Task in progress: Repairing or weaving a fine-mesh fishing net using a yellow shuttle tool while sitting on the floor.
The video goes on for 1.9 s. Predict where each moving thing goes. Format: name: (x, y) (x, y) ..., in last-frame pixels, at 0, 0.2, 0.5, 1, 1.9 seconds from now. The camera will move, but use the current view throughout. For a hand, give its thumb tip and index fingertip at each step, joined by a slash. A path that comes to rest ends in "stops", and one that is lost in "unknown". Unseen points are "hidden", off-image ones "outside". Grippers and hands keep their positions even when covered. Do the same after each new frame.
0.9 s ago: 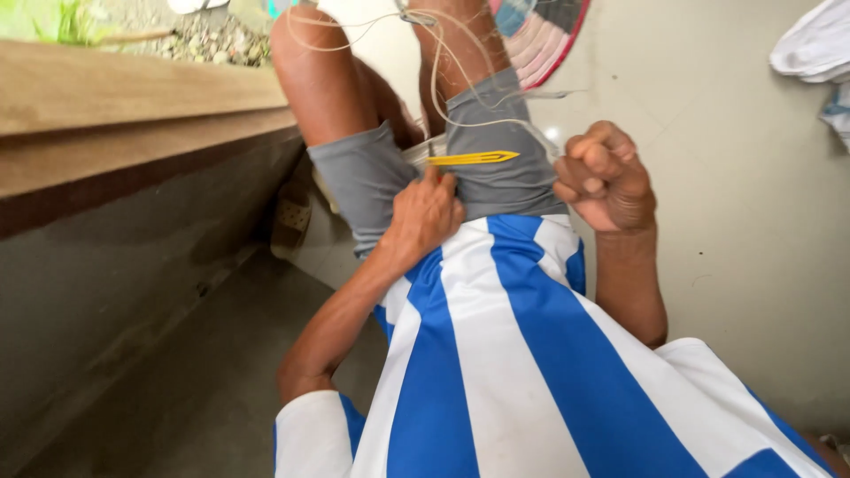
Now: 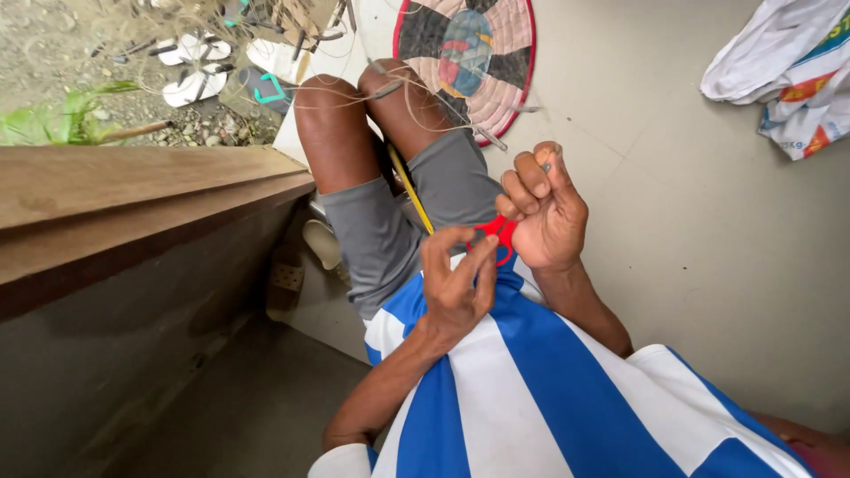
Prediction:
red-handled scissors: (495, 236) (508, 227) (496, 236) (447, 238) (439, 228)
fine-mesh fishing net with weighted cord: (418, 93) (424, 79) (428, 113) (438, 123) (434, 123)
left hand: (491, 247)/(497, 232) (507, 242)/(501, 218) (496, 252)/(483, 208) (436, 263)/(451, 223) (420, 242)/(440, 217)
right hand: (555, 157)/(550, 171) (561, 165)/(555, 175) (529, 182)/(519, 185) (510, 203)/(501, 207) (508, 206)/(503, 205)

